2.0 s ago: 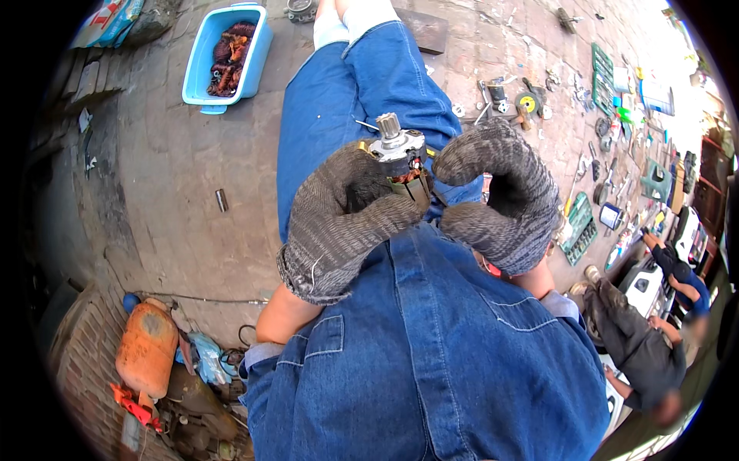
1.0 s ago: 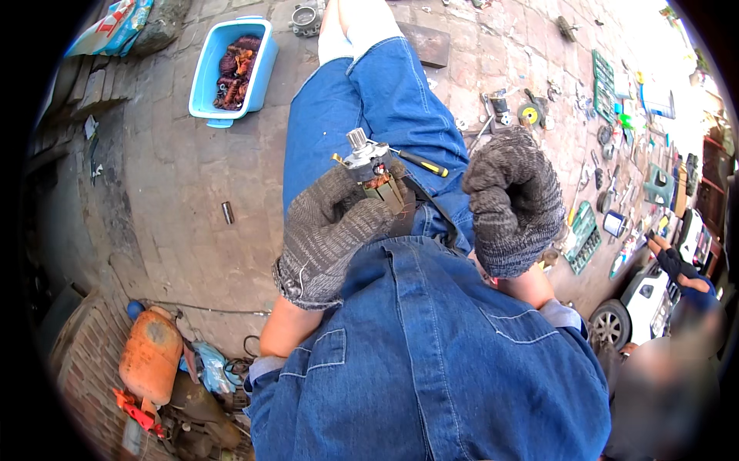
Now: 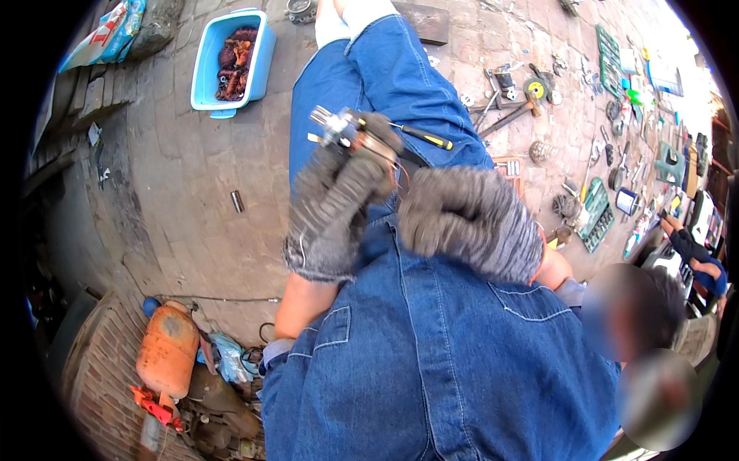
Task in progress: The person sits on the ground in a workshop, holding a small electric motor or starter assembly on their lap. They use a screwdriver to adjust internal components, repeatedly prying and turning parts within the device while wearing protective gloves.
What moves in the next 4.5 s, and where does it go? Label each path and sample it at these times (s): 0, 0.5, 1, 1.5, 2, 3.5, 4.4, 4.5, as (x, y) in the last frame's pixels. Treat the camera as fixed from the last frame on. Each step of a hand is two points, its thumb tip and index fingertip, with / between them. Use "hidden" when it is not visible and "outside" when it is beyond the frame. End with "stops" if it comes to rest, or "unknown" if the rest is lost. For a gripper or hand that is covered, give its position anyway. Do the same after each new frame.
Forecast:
small motor armature with pinion gear: (357, 138) (345, 134) (337, 152) (338, 157) (346, 186) (367, 177) (309, 178) (310, 179)
bent screwdriver with black and yellow handle: (409, 130) (409, 130) (409, 130) (409, 130) (409, 130) (409, 130) (445, 101) (448, 103)
left hand: (367, 164)/(369, 133) (332, 148)/(366, 123) (333, 161)/(360, 131) (326, 170)/(368, 139) (373, 219)/(374, 152) (388, 215)/(373, 153) (328, 208)/(334, 149) (330, 210)/(337, 149)
right hand: (420, 239)/(409, 230) (396, 216)/(401, 169) (398, 191)/(400, 172) (397, 214)/(400, 190) (406, 239)/(414, 182) (430, 181)/(424, 161) (446, 120)/(442, 108) (457, 120)/(450, 108)

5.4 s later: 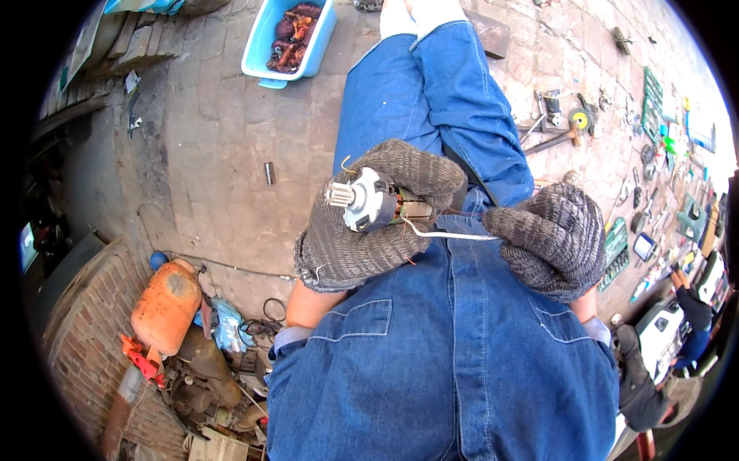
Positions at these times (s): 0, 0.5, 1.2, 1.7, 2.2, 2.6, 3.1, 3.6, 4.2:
small motor armature with pinion gear: (382, 203) (374, 225) (364, 194) (391, 174) (402, 160) (371, 129) (367, 127) (368, 124) (380, 132)
bent screwdriver with black and yellow handle: hidden hidden (485, 242) (500, 230) (498, 233) (497, 220) (489, 206) (478, 194) (481, 190)
left hand: (415, 236)/(405, 150) (421, 241)/(416, 145) (426, 244)/(426, 136) (434, 222)/(432, 135) (421, 224)/(424, 142) (352, 145)/(410, 130) (328, 131)/(395, 121) (337, 120)/(395, 115) (373, 134)/(404, 136)

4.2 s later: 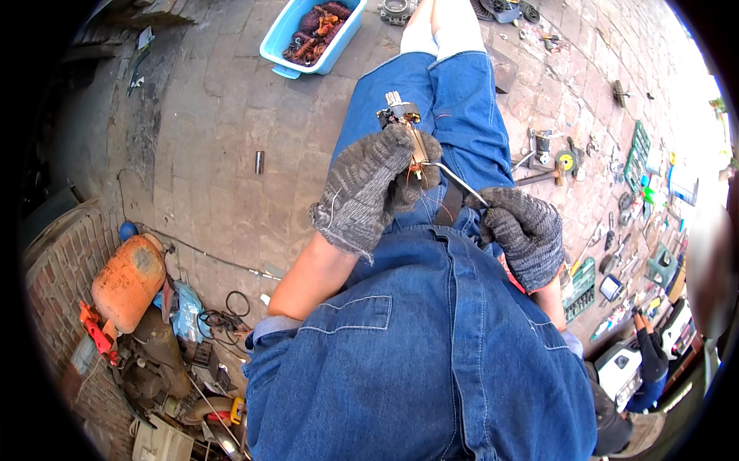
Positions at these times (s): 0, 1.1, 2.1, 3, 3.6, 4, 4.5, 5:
small motor armature with pinion gear: (406, 134) (432, 154) (419, 148) (424, 168) (456, 175) (482, 187) (472, 182) (473, 185)
bent screwdriver with black and yellow handle: (484, 203) (481, 220) (458, 213) (460, 226) (525, 201) (536, 159) (503, 171) (500, 151)
left hand: (403, 133)/(425, 142) (405, 159)/(425, 144) (409, 142)/(417, 172) (413, 160)/(423, 185) (440, 167)/(461, 172) (445, 178)/(462, 180) (501, 275)/(478, 138) (501, 232)/(486, 149)
right hand: (488, 221)/(481, 201) (493, 235)/(485, 211) (462, 233)/(459, 204) (464, 246)/(460, 218) (483, 234)/(514, 172) (507, 196)/(502, 155) (493, 202)/(475, 172) (486, 201)/(474, 182)

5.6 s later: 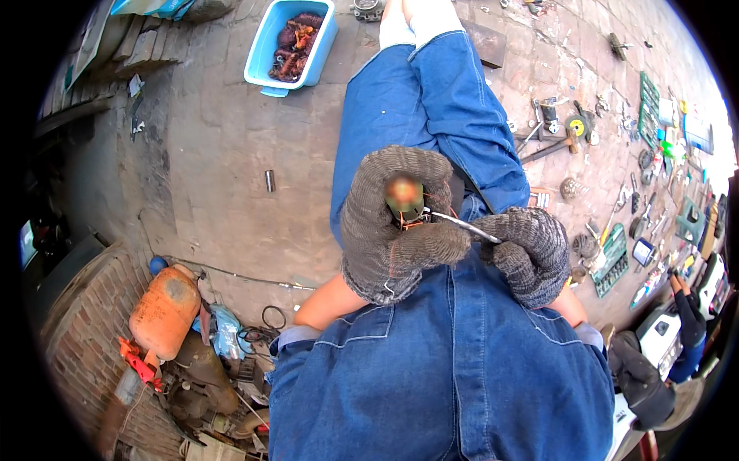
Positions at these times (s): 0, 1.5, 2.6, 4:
small motor armature with pinion gear: (406, 203) (366, 182) (369, 188) (368, 204)
bent screwdriver with black and yellow handle: (491, 239) (434, 206) (453, 218) (431, 239)
left hand: (457, 245)/(418, 160) (405, 172)/(382, 160) (423, 211)/(378, 151) (411, 187)/(385, 159)
right hand: (488, 255)/(476, 227) (437, 228)/(432, 191) (446, 246)/(441, 201) (439, 260)/(425, 227)

